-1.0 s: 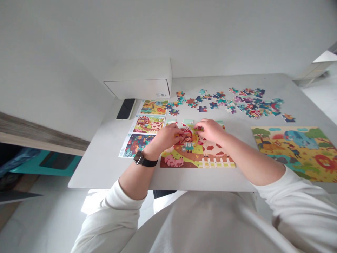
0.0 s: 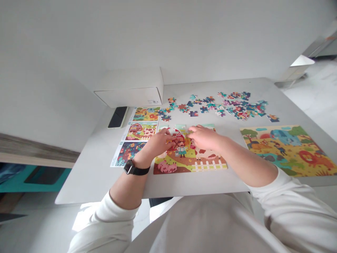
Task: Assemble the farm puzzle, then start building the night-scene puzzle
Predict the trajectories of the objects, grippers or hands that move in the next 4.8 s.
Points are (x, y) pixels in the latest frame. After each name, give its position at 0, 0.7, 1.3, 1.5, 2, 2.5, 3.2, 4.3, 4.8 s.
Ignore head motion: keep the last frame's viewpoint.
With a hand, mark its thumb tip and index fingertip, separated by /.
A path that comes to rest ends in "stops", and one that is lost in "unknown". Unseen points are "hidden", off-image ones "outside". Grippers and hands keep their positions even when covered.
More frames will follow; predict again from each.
left hand: (173, 143)/(176, 140) (172, 143)/(177, 140) (179, 147)/(184, 143) (179, 147)/(183, 144) (179, 147)/(183, 143) (179, 147)/(183, 142) (161, 133)/(162, 126) (155, 134)/(158, 128) (159, 132)/(161, 130)
right hand: (194, 143)/(185, 141) (189, 131)/(183, 134) (184, 131)/(180, 123) (184, 127)/(180, 124) (183, 128)/(180, 125) (183, 130)/(180, 128) (189, 134)/(181, 136) (186, 136)/(180, 136) (185, 135)/(180, 136)

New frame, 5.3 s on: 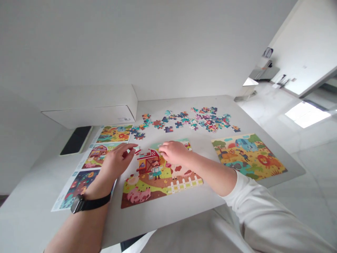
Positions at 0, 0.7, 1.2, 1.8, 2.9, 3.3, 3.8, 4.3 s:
left hand: (134, 150)/(137, 147) (137, 151)/(139, 149) (138, 151)/(140, 149) (138, 151)/(141, 150) (138, 152)/(143, 151) (140, 152)/(143, 151) (139, 151)/(141, 150) (135, 149)/(137, 148)
right hand: (162, 153)/(162, 156) (186, 125)/(186, 123) (169, 127)/(167, 122) (161, 134)/(156, 134) (151, 125)/(150, 125) (158, 131)/(156, 133) (192, 114)/(190, 113) (193, 113)/(194, 109)

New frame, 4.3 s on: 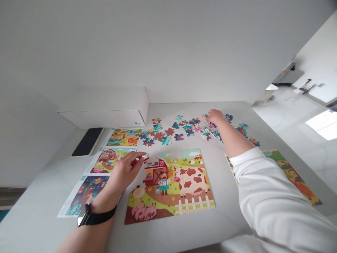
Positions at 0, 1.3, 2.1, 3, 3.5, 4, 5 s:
barn puzzle piece with purple window and chick: hidden hidden hidden (214, 120) (202, 127) (157, 169) (136, 156)
left hand: (143, 158)/(146, 155) (147, 161)/(148, 158) (146, 159)/(146, 157) (146, 159)/(146, 157) (150, 162)/(151, 159) (162, 170)/(157, 169) (139, 157)/(134, 157)
right hand: (206, 120)/(207, 115) (215, 125)/(216, 120) (216, 137)/(215, 129) (212, 124)/(213, 122) (200, 126)/(198, 122) (172, 148)/(170, 143) (217, 113)/(217, 110)

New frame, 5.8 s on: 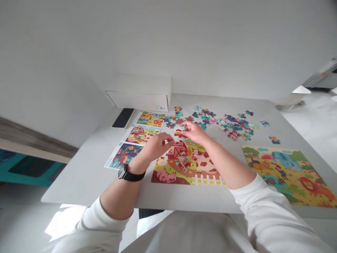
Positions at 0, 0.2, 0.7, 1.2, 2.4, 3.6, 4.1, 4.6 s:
red roof peak puzzle piece: (179, 132) (178, 133) (174, 139) stops
left hand: (173, 142)/(173, 143) (164, 135)/(165, 133) (166, 139)/(170, 135) (164, 139)/(170, 136) (169, 143)/(173, 142) (166, 143)/(172, 141) stops
right hand: (179, 133)/(178, 127) (181, 132)/(179, 129) (176, 137)/(174, 134) (180, 136)/(176, 133) (179, 137)/(177, 138) (180, 140)/(173, 141) stops

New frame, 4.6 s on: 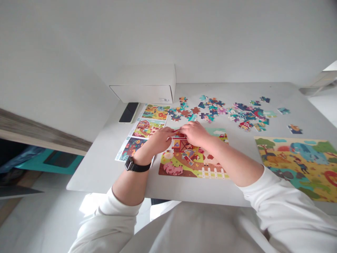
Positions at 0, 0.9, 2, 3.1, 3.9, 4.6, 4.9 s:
barn puzzle piece with purple window and chick: (188, 159) (189, 155) (179, 127) (168, 145) stops
left hand: (170, 138)/(179, 136) (190, 157)/(194, 147) (175, 124)/(173, 124) (165, 148)/(163, 145) (166, 146)/(163, 145) (167, 132)/(164, 132) (171, 132)/(170, 130)
right hand: (187, 133)/(178, 134) (198, 115)/(190, 115) (182, 131)/(179, 125) (184, 130)/(182, 131) (181, 146)/(176, 147) (179, 153)/(171, 151) (179, 150)/(179, 153)

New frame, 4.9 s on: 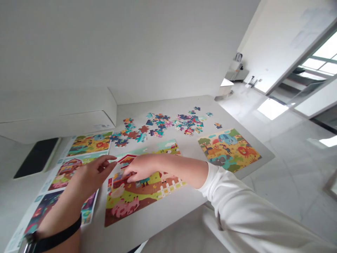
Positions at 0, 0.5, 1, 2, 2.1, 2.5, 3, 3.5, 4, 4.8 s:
red and white barn corner puzzle piece: (189, 131) (189, 131) (190, 132) (178, 133) (167, 137) (129, 160) (115, 161) (114, 169) stops
left hand: (116, 163)/(115, 161) (118, 163)/(119, 161) (122, 164)/(122, 162) (112, 159)/(115, 154) (116, 159)/(118, 156) (127, 162)/(127, 161) (111, 166)/(109, 167) (108, 174)/(108, 175) (111, 169)/(112, 166) (116, 172)/(119, 171)
right hand: (129, 181)/(130, 185) (157, 161)/(149, 160) (194, 133)/(190, 129) (175, 133)/(176, 129) (164, 136)/(164, 130) (129, 160)/(128, 155) (137, 148)/(136, 147) (138, 153)/(134, 154) (137, 153)/(134, 155) (133, 175)/(125, 176)

